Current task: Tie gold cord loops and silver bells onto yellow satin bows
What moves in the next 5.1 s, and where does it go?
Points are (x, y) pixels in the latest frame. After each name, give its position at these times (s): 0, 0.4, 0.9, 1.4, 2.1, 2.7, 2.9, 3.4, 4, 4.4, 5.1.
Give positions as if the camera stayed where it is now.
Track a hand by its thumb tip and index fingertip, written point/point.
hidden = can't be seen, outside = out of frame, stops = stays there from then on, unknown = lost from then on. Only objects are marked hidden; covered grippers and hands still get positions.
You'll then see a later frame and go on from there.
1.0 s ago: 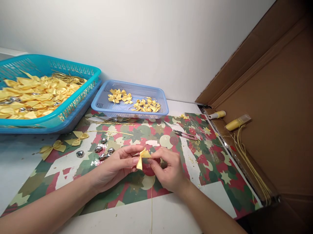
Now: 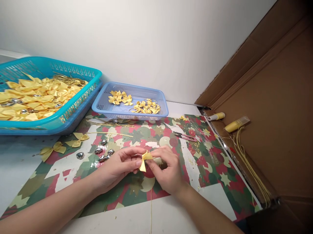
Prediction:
yellow satin bow: (145, 159) (146, 160) (145, 167) (146, 167) (145, 168) (140, 166) stops
silver heart-shaped bell: hidden hidden hidden hidden hidden hidden hidden (110, 147) (138, 149) (142, 152) (143, 152)
needle with yellow thread: (147, 160) (145, 160) (154, 157) (164, 154) (269, 161) (180, 151) (152, 161) (142, 161) (141, 159) (143, 157) (145, 158)
left hand: (144, 162)/(146, 153) (147, 163)/(150, 153) (148, 165)/(153, 158) (148, 168)/(154, 159) (146, 166)/(154, 160) (108, 142)/(111, 139) (100, 142)/(100, 144) (110, 150)/(115, 146) (140, 149)/(139, 149) (143, 152)/(140, 151) (144, 153)/(139, 153)
right hand: (151, 158)/(148, 159) (148, 159)/(144, 162) (149, 163)/(144, 162) (171, 154)/(166, 158) (264, 161)/(249, 164) (185, 153)/(182, 156) (156, 159)/(153, 161) (146, 162)/(142, 164) (144, 162)/(141, 164) (146, 161)/(144, 162) (146, 162)/(144, 165)

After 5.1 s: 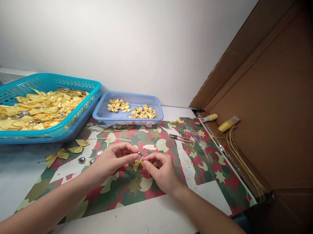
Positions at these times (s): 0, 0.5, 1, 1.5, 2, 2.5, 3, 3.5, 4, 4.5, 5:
yellow satin bow: (138, 164) (138, 164) (138, 164) (140, 163) (138, 155) (144, 156) (145, 161) (144, 162) (144, 161) (143, 157) (144, 157)
silver heart-shaped bell: (140, 154) (141, 157) (145, 164) (151, 172) (143, 168) (152, 162) hidden hidden hidden hidden hidden
needle with yellow thread: (142, 159) (143, 159) (146, 159) (149, 159) (206, 157) (154, 159) (146, 161) stops
left hand: (141, 154)/(136, 155) (142, 158)/(141, 154) (141, 158)/(140, 162) (139, 162)/(141, 158) (136, 155)/(134, 158) (143, 157)/(144, 157) (146, 163)/(142, 162) (145, 162)/(141, 163) (145, 163)/(140, 167) (143, 158)/(141, 161) (143, 159)/(140, 162)
right hand: (143, 163)/(142, 165) (144, 162)/(142, 163) (143, 162)/(140, 160) (150, 159)/(148, 161) (200, 161)/(194, 165) (157, 158)/(155, 164) (148, 163)/(155, 171) (148, 162)/(153, 171) (149, 155)/(150, 167) (149, 153)/(149, 163) (147, 161)/(152, 171)

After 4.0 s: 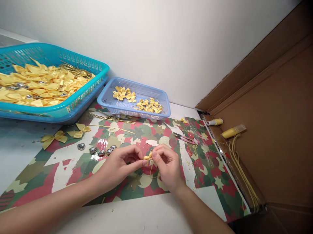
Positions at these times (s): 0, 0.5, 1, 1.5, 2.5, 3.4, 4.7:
yellow satin bow: (149, 157) (148, 153) (148, 152) (148, 153) (146, 154) (145, 149) (135, 149)
needle with yellow thread: (152, 161) (151, 159) (149, 158) (148, 157) (146, 157) (175, 133) (182, 117)
left hand: (148, 159)/(142, 163) (147, 154)/(144, 157) (147, 154)/(143, 157) (147, 155)/(141, 158) (142, 158)/(142, 162) (142, 153)/(141, 156) (137, 144)/(132, 145)
right hand: (153, 152)/(153, 164) (154, 149)/(152, 160) (150, 157)/(154, 168) (150, 158)/(155, 169) (145, 163)/(149, 158) (196, 133)/(190, 137) (181, 114)/(183, 116)

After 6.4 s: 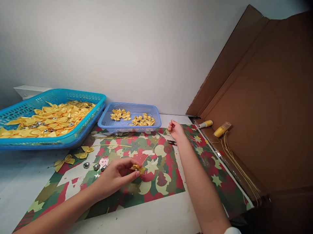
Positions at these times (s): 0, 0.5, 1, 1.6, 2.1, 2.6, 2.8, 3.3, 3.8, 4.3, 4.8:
yellow satin bow: (138, 169) (144, 181) (149, 191) (146, 188) stops
needle with yellow thread: (171, 122) (164, 125) (162, 127) (161, 128) (161, 128) (172, 118) hidden hidden hidden hidden hidden
gold cord loop: hidden hidden hidden hidden hidden hidden hidden (137, 138) (144, 149) (141, 155) (139, 160)
left hand: (140, 172)/(141, 171) (144, 187)/(149, 184) (147, 195)/(157, 197) (151, 163)/(150, 168) (122, 146)/(119, 149) (114, 141)/(114, 145) (112, 140)/(115, 143) (127, 142)/(131, 145) (140, 149)/(139, 153) (140, 154)/(138, 151) (138, 158)/(137, 153)
right hand: (171, 121)/(173, 121) (164, 124)/(166, 124) (162, 126)/(163, 126) (159, 126)/(161, 126) (160, 126)/(162, 126) (173, 119)/(172, 117) (170, 116)/(168, 115) (143, 141)/(142, 143) (152, 149)/(148, 152) (145, 156)/(145, 151) (140, 161)/(145, 159)

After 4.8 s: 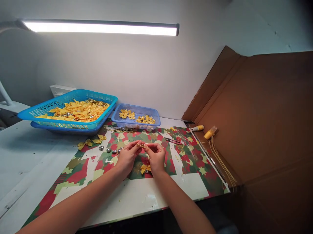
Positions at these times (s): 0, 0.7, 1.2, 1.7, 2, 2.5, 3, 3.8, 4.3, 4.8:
yellow satin bow: (146, 168) (146, 168) (146, 168) (146, 168) (146, 168) (146, 168) (147, 168) (147, 149) stops
silver heart-shaped bell: (146, 172) (146, 172) (146, 172) (146, 172) (146, 172) (146, 172) (147, 163) (147, 149) hidden hidden
gold cord loop: (142, 146) (146, 147) (145, 146) (146, 147) (146, 148) (146, 150) (148, 161) (147, 152) stops
left hand: (143, 142)/(141, 142) (147, 147)/(147, 145) (145, 145)/(145, 146) (144, 145)/(146, 145) (144, 145)/(145, 147) (147, 155)/(146, 152) (144, 168)/(144, 164) (147, 146)/(146, 149) (148, 150)/(147, 149) (147, 149)/(146, 150)
right hand: (144, 145)/(147, 146) (149, 144)/(152, 146) (147, 145)/(149, 146) (148, 146)/(147, 147) (148, 146)/(146, 147) (148, 149)/(149, 151) (152, 162)/(153, 164) (149, 149)/(149, 150) stops

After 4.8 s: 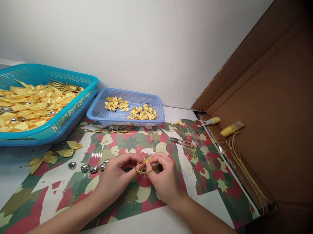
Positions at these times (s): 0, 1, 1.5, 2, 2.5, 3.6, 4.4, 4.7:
yellow satin bow: (145, 163) (144, 164) (140, 156) (138, 155) (134, 142) (133, 150) (141, 230) outside
silver heart-shaped bell: hidden hidden hidden hidden (132, 148) (129, 155) (134, 233) outside
needle with yellow thread: hidden hidden (168, 176) (189, 174) (210, 152) (206, 194) (157, 128) (144, 124)
gold cord loop: (143, 170) (143, 164) (139, 157) (136, 156) (127, 142) (126, 144) (126, 200) (122, 216)
left hand: (145, 165)/(143, 165) (143, 167)/(142, 171) (140, 155)/(138, 154) (139, 154)/(139, 153) (132, 142)/(128, 136) (134, 146)/(130, 140) (142, 204)/(137, 189) (140, 211)/(134, 192)
right hand: (150, 164)/(148, 167) (150, 164)/(146, 166) (173, 178)/(172, 185) (194, 175)/(187, 180) (208, 161)/(203, 165) (226, 223)/(200, 216) (158, 128)/(162, 131) (142, 122)/(147, 124)

